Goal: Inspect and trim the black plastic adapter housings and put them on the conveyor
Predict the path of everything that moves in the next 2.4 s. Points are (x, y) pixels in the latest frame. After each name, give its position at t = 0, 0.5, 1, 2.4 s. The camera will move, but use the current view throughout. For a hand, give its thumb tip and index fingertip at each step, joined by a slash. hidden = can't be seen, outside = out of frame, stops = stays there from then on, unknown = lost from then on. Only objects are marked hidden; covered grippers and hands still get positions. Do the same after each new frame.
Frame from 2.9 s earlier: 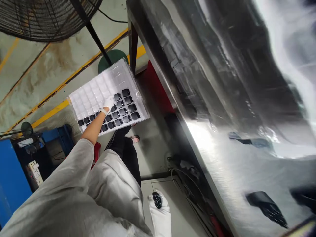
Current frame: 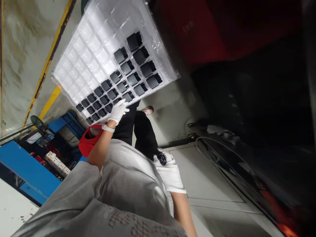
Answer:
black plastic adapter housing: (161, 159) (162, 161) (174, 155) hidden
black plastic adapter housing: (118, 101) (129, 93) (151, 138) hidden
left hand: (125, 103)/(125, 99) (136, 89)/(136, 96) (161, 124)/(151, 130) unknown
right hand: (155, 155)/(157, 150) (156, 159)/(158, 152) (158, 155)/(168, 147) unknown

